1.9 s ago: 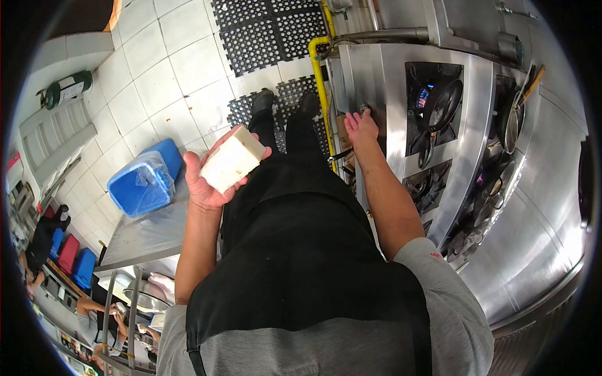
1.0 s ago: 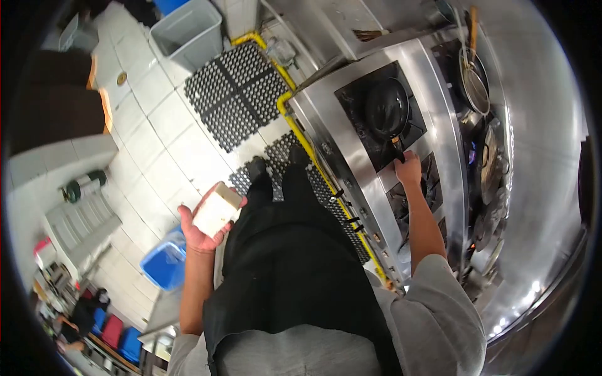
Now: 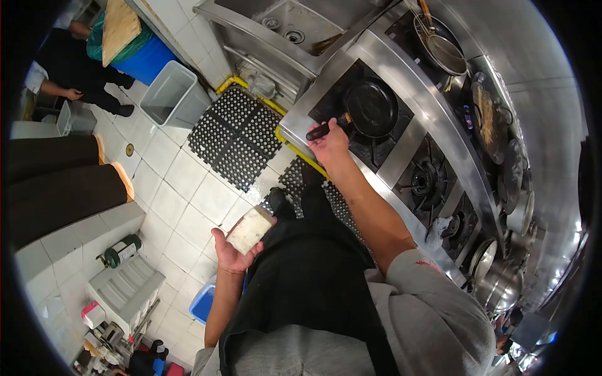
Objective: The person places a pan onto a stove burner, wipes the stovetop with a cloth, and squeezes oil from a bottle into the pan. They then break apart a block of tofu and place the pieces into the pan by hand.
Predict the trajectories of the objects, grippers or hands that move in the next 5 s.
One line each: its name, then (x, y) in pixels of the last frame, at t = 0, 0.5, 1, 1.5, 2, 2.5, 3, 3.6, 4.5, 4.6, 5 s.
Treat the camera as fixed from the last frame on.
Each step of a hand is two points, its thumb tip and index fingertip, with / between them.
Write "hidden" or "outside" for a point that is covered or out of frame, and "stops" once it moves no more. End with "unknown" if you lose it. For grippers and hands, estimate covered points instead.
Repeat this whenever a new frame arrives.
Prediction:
white tofu block: (250, 230) (256, 226) (256, 228) (251, 235) (252, 230) (254, 225) (269, 215) (278, 216) (286, 199) (292, 195) (297, 197)
white tofu piece: hidden hidden hidden hidden hidden hidden (292, 202) (377, 113) (369, 105) stops
left hand: (208, 229)/(252, 212) (223, 231)/(256, 209) (226, 232)/(256, 210) (221, 239)/(250, 217) (219, 235)/(248, 215) (227, 227)/(252, 208) (260, 209)/(276, 191) (269, 214)/(276, 202) (278, 201)/(283, 184) (285, 196)/(289, 181) (295, 193)/(301, 180)
right hand: (335, 120)/(324, 124) (330, 122)/(317, 127) (328, 127)/(318, 129) (325, 123)/(319, 123) (326, 124)/(320, 124) (328, 130)/(313, 136) (293, 201)/(284, 182) (377, 120)/(382, 105) (317, 179)/(316, 164) (308, 194)/(305, 177) (331, 185)/(320, 167)

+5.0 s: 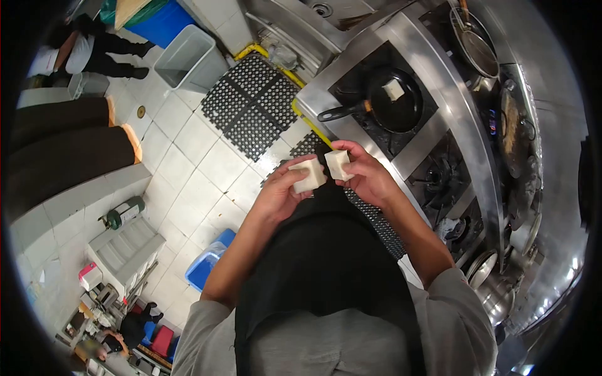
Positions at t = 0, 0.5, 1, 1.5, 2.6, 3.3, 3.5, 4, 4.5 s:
white tofu block: (307, 175) (288, 195) (296, 191) (323, 174) (309, 175) (351, 142) (389, 97) (380, 95) (382, 99)
white tofu piece: (339, 164) (405, 107) stops
white tofu piece: hidden hidden hidden (335, 172) (390, 112) stops
left hand: (305, 170)/(313, 157) (287, 192)/(291, 181) (295, 191)/(300, 174) (325, 173)/(325, 156) (303, 172)/(307, 159) (305, 169)/(316, 160) (276, 186)/(286, 179) (254, 206)/(263, 202) (242, 198)/(251, 194)
right hand: (344, 166)/(335, 146) (407, 114)/(414, 95) (405, 110)/(412, 88) (340, 175)/(341, 158) (387, 127)/(393, 116) (353, 145)/(354, 138) (385, 105)/(394, 98) (381, 102)/(386, 93) (471, 177)/(469, 178)

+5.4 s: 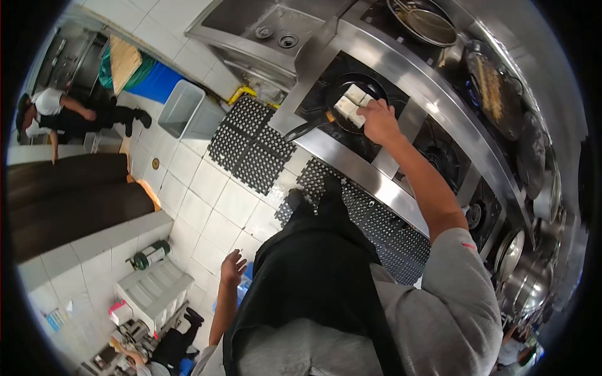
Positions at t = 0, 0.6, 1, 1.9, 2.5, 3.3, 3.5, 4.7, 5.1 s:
grey cleaning cloth: hidden hidden hidden (457, 216) (477, 156) (358, 154) (319, 131) (370, 54) (380, 60)
left hand: (235, 252)/(237, 250) (249, 256)/(252, 254) (247, 255)/(250, 254) (258, 214)/(257, 213) (254, 243)/(251, 241) (270, 249)/(270, 250) (264, 246)/(263, 246) (268, 264)/(268, 262) (267, 257)/(270, 258)
right hand: (371, 121)/(362, 115) (371, 120)/(361, 116) (369, 122)/(361, 118) (444, 235)/(453, 222) (474, 157)/(476, 157) (354, 180)/(352, 168) (316, 154)/(309, 139) (381, 67)/(372, 61) (382, 69)/(378, 62)

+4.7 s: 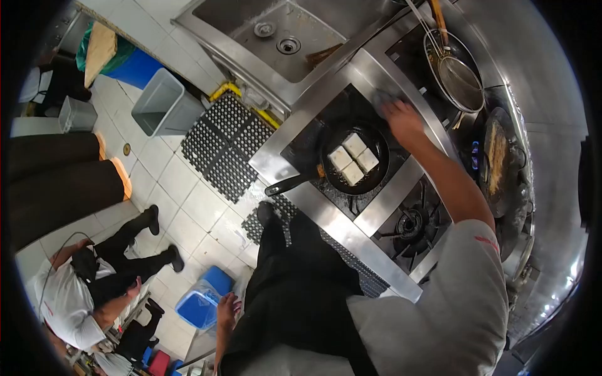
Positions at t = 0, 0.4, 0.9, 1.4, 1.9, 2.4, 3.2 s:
grey cleaning cloth: (386, 102) (394, 106) (202, 230) (361, 244) (396, 278) (426, 286) (420, 279)
left hand: (235, 298)/(234, 293) (234, 291)/(237, 290) (231, 293)/(232, 289) (213, 266)/(215, 261) (240, 302)/(236, 291) (248, 311)/(244, 303) (188, 275)/(192, 272)
right hand: (393, 119)/(384, 109) (392, 117)/(389, 107) (208, 234)/(204, 227) (368, 253)/(370, 241) (393, 294)/(402, 286) (409, 294)/(417, 284) (337, 275)/(336, 282)

